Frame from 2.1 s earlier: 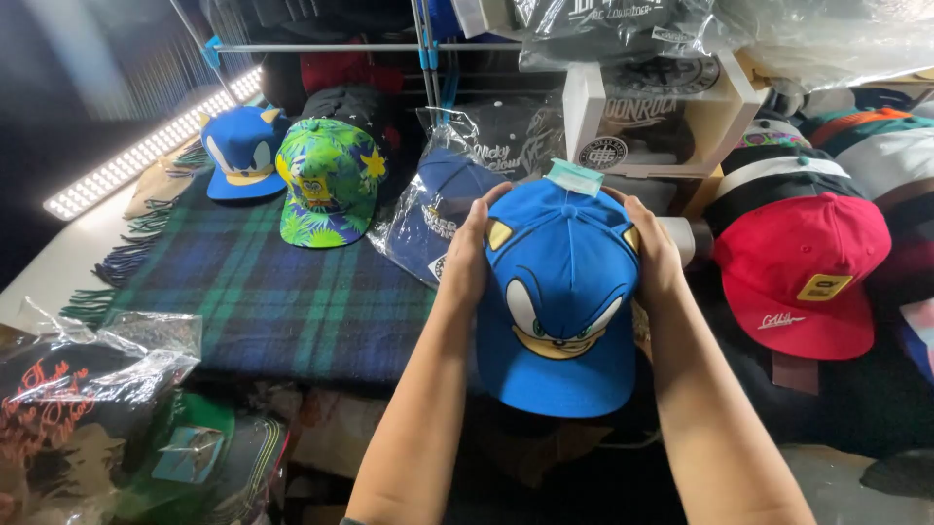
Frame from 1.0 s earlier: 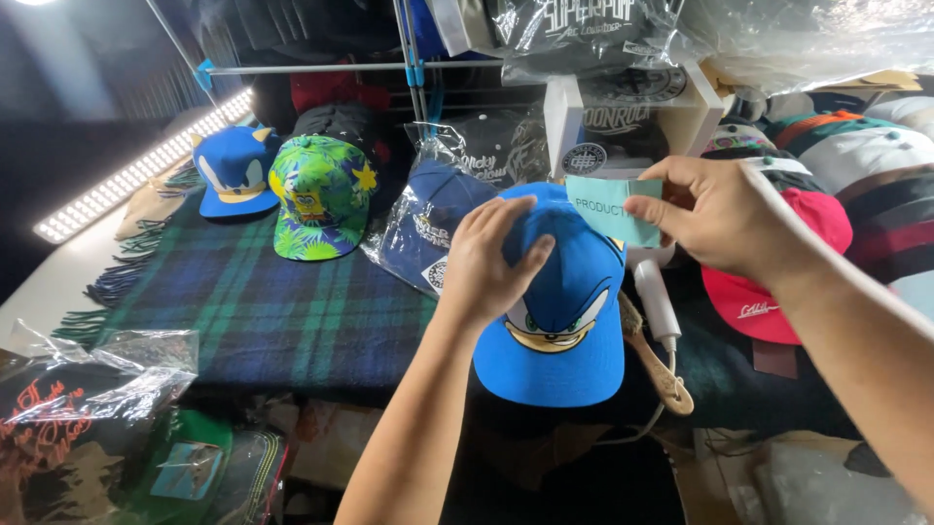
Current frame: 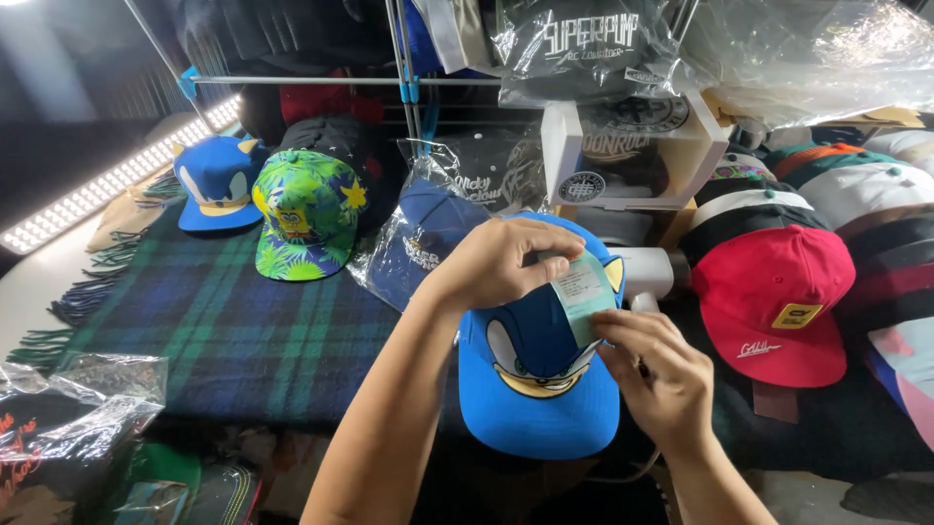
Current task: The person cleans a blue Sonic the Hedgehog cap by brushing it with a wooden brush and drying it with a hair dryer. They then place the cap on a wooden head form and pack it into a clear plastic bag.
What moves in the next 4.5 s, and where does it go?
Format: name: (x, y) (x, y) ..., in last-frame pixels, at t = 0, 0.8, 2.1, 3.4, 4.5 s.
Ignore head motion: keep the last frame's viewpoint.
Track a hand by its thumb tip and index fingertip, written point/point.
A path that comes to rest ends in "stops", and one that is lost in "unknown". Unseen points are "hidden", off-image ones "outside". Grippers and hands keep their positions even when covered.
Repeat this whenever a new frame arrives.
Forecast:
blue Sonic cap with teal tag: (537, 343) (543, 334) (542, 323) (549, 330) (576, 337)
left hand: (565, 266)/(580, 254) (594, 345)/(590, 270) outside (489, 313)/(473, 256) (457, 300)/(467, 262)
right hand: (596, 348)/(595, 331) (611, 320)/(609, 315) (625, 383)/(614, 342) (639, 350)/(638, 315) (617, 274)/(571, 234)

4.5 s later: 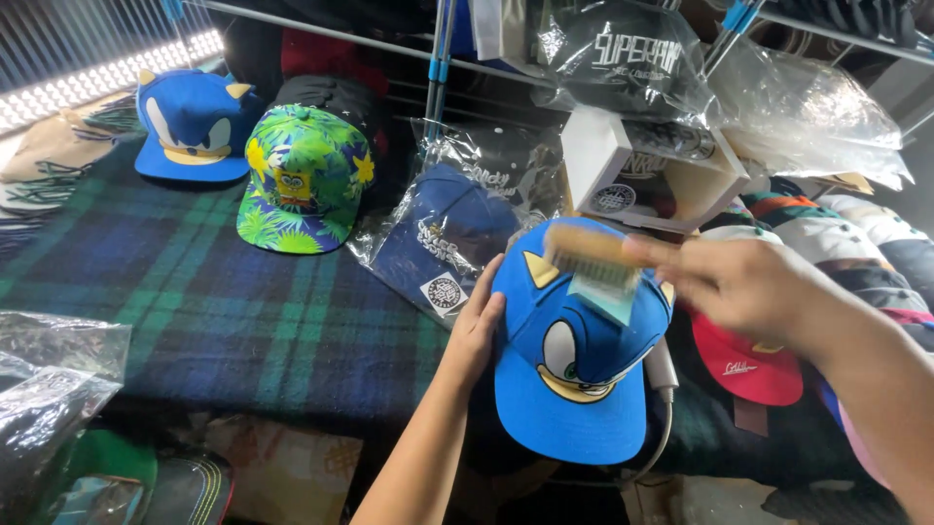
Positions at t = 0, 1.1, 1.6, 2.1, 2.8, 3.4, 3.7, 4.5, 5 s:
blue Sonic cap with teal tag: (578, 343) (591, 340) (592, 333) (582, 334) (578, 337) (577, 337) (570, 339) (584, 331) (575, 322)
wooden brush: (606, 251) (515, 179) (599, 195) (591, 208) (635, 219) (626, 238) (573, 255) (637, 238) (527, 347)
left hand: (501, 293)/(501, 256) (443, 283)/(493, 257) (449, 286)/(489, 252) (488, 284)/(509, 259) (507, 292)/(510, 259) (505, 292)/(504, 261) (504, 294)/(510, 258) (501, 291)/(504, 258) (449, 282)/(502, 261)
right hand: (671, 286)/(632, 242) (556, 196)/(572, 201) (632, 177)/(640, 178) (611, 200)/(604, 205) (697, 225)/(684, 239) (673, 272)/(656, 227) (635, 275)/(603, 248) (710, 282)/(674, 242) (612, 357)/(543, 345)

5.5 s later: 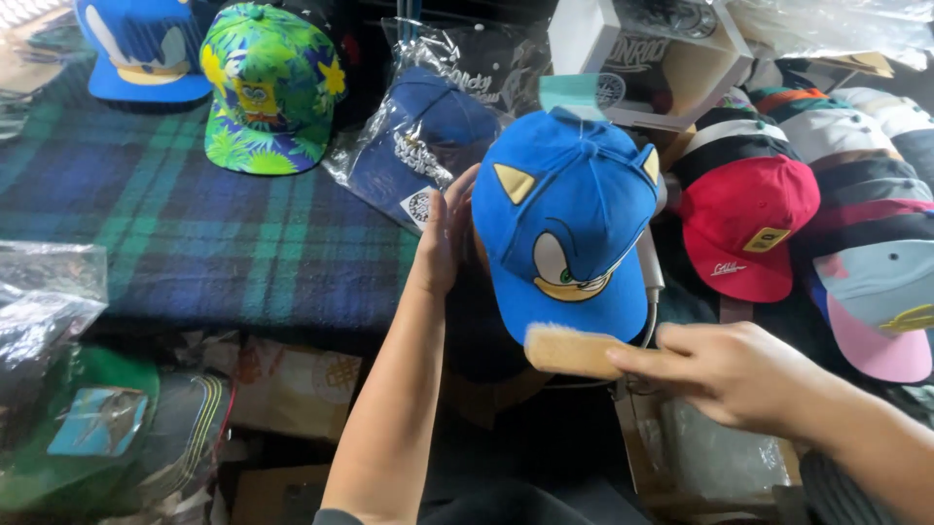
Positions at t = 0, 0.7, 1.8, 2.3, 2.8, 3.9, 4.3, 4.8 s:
blue Sonic cap with teal tag: (565, 230) (626, 219) (598, 231) (592, 234) (589, 242) (548, 224) (542, 230) (564, 231)
wooden brush: (587, 354) (587, 346) (675, 291) (679, 212) (674, 154) (650, 316) (630, 300) (585, 346)
left hand: (433, 192)/(481, 168) (666, 391)/(663, 351) (630, 301)/(686, 295) (622, 222)/(687, 220) (613, 173)/(675, 156) (613, 360)/(643, 312) (580, 348)/(628, 305) (545, 385)/(554, 388)
right hand: (682, 382)/(613, 351) (633, 389)/(620, 415) (671, 267)/(605, 286) (633, 298)/(603, 322) (625, 302)/(608, 329) (645, 248)/(599, 269) (625, 247)/(577, 263) (627, 262)/(581, 264)

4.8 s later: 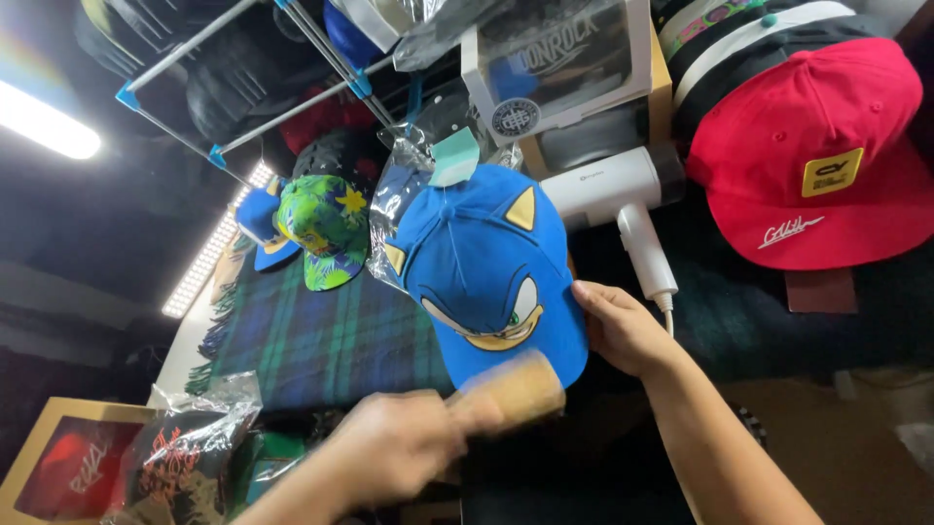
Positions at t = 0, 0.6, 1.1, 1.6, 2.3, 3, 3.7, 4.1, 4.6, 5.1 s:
blue Sonic cap with teal tag: (489, 280) (488, 278) (486, 290) (487, 289) (491, 286) (488, 287) (499, 290) (510, 277) (507, 278) (497, 276)
wooden brush: (504, 398) (521, 321) (444, 144) (490, 154) (563, 170) (504, 149) (415, 344) (377, 324) (487, 406) (536, 378)
left hand: (448, 447)/(460, 448) (425, 356)/(521, 320) (410, 156)/(436, 135) (382, 234)/(370, 234) (546, 165)/(572, 168) (479, 144)/(507, 140) (360, 403)/(358, 408) (361, 358)/(381, 324) (467, 464)/(469, 426) (492, 431)/(520, 389)
right hand: (576, 286)/(540, 297) (573, 295)/(562, 314) (566, 301)/(543, 317) (566, 299)/(544, 314) (575, 297)/(551, 313) (574, 299)/(545, 311) (576, 292)/(553, 297) (590, 292)/(564, 291) (582, 306)/(561, 301) (583, 295)/(562, 308)

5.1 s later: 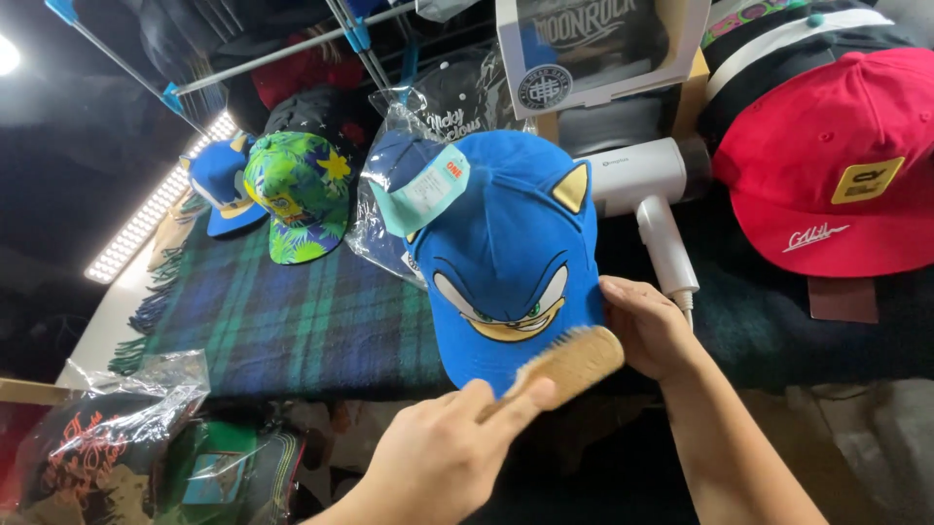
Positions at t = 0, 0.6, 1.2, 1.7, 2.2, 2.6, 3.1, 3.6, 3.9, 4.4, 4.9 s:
blue Sonic cap with teal tag: (508, 260) (502, 272) (511, 292) (500, 265) (520, 261) (530, 256) (527, 268) (521, 268) (517, 269) (515, 277) (507, 269)
wooden brush: (562, 372) (641, 232) (632, 219) (625, 209) (448, 355) (372, 305) (375, 268) (356, 247) (430, 201) (617, 258) (408, 102)
left hand: (508, 430)/(544, 383) (579, 240)/(587, 266) (599, 150)/(595, 154) (565, 243)/(580, 230) (417, 387)/(426, 368) (386, 364)/(357, 324) (389, 319)/(363, 280) (365, 317)/(341, 271) (398, 278)/(412, 236) (467, 202)/(510, 164) (378, 155)/(394, 108)
right hand: (603, 286)/(575, 299) (608, 309)/(569, 303) (576, 334)/(566, 337) (608, 295)/(592, 273) (621, 260)/(593, 266) (621, 263)/(602, 270) (623, 269)/(590, 268) (623, 272)/(591, 271) (617, 269)/(590, 274) (620, 272)/(585, 283) (585, 336)/(598, 362)

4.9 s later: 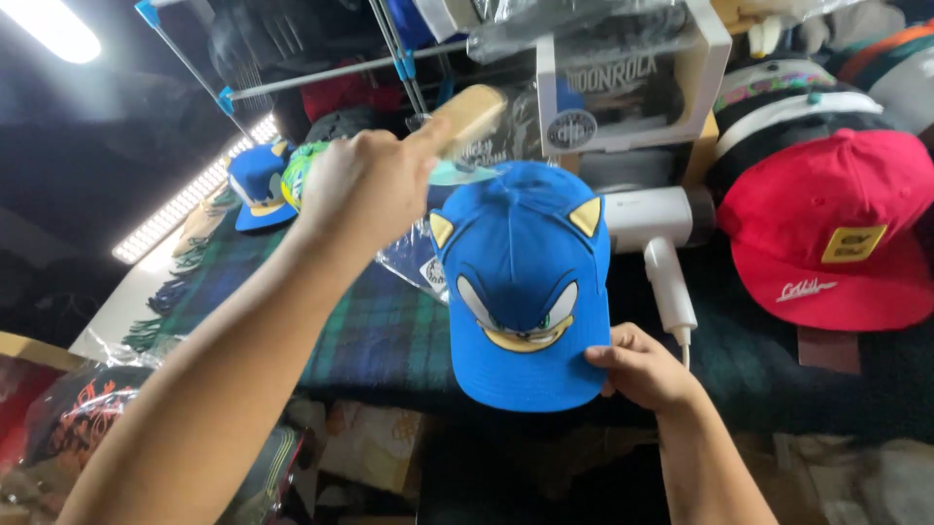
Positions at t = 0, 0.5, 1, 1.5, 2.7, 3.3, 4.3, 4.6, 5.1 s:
blue Sonic cap with teal tag: (521, 284) (524, 286) (535, 278) (532, 276) (528, 280) (517, 283) (506, 291) (504, 292) (526, 293)
wooden brush: (460, 122) (560, 125) (449, 164) (395, 309) (374, 332) stops
white hair dryer: (655, 233) (655, 233) (655, 233) (655, 233) (686, 204) (689, 234) (426, 180) (361, 205) (314, 290)
left hand: (426, 165)/(445, 127) (516, 157)/(525, 158) (409, 202)/(420, 178) (390, 339)/(393, 329) (437, 273)/(448, 228) (437, 273)/(450, 229) (433, 277)/(449, 226) (433, 279)/(445, 226) (485, 312)/(483, 255)
right hand: (588, 354)/(599, 380) (587, 354)/(607, 383) (599, 347)/(608, 373) (586, 339)/(598, 364) (689, 290)/(724, 261) (724, 335)/(778, 272) (545, 229)/(482, 169) (483, 233)/(395, 169) (379, 242)/(346, 271)

